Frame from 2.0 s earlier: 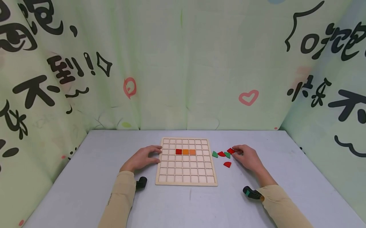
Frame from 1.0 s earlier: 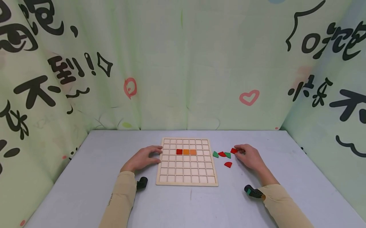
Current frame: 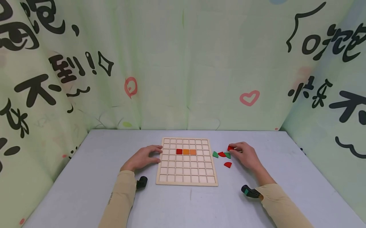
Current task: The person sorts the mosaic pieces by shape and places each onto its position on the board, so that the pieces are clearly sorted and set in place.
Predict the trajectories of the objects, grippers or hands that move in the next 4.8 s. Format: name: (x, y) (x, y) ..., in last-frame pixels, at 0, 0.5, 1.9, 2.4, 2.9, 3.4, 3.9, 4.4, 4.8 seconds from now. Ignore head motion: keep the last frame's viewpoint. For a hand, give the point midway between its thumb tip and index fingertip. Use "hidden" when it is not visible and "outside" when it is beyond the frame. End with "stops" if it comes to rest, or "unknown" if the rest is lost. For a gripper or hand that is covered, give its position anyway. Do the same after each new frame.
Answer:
red square tile: (230, 148) (221, 148) (199, 150) stops
right hand: (234, 147) (224, 148) (202, 148) (204, 149) stops

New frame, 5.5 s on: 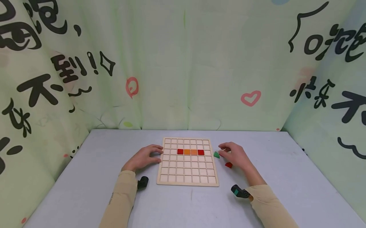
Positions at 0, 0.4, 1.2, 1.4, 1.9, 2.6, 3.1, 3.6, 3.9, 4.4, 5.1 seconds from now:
green quarter-circle tile: hidden hidden (229, 155) (229, 155) (229, 154) (226, 150) (202, 149) (182, 154) stops
right hand: (223, 148) (230, 151) (234, 155) (233, 154) (232, 154) (229, 150) (206, 149) (186, 154) (184, 155) stops

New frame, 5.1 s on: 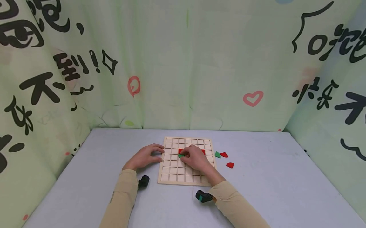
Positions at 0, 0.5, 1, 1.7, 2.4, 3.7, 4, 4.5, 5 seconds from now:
right hand: (186, 156) (186, 156) (186, 156) (186, 156) (187, 156) (195, 152) (198, 151) (212, 153) (223, 156)

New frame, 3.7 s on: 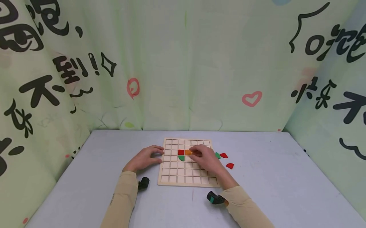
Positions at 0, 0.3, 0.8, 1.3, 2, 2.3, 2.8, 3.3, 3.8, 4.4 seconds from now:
right hand: (194, 153) (198, 152) (211, 154) (223, 156) (221, 154) (220, 155) (223, 154) (223, 158) (223, 158) (221, 153)

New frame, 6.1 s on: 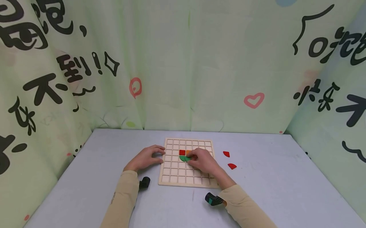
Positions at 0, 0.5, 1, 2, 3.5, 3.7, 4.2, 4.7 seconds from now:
right hand: (192, 159) (193, 159) (193, 158) (194, 158) (194, 157) (194, 157) (199, 154) (210, 151)

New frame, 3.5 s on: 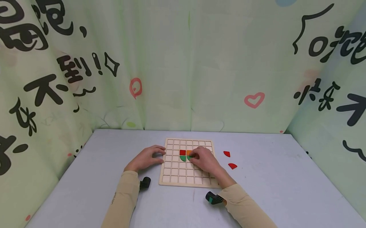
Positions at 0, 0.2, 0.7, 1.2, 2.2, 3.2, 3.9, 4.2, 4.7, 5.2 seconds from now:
red quarter-circle tile: (233, 166) (233, 166) (233, 166) (233, 166) (233, 166) (235, 162) (232, 165) (232, 165) (231, 164) (226, 160)
right hand: (194, 157) (194, 157) (199, 154) (211, 150) (237, 160) (235, 162) (234, 163) (235, 163) (235, 163) (230, 160)

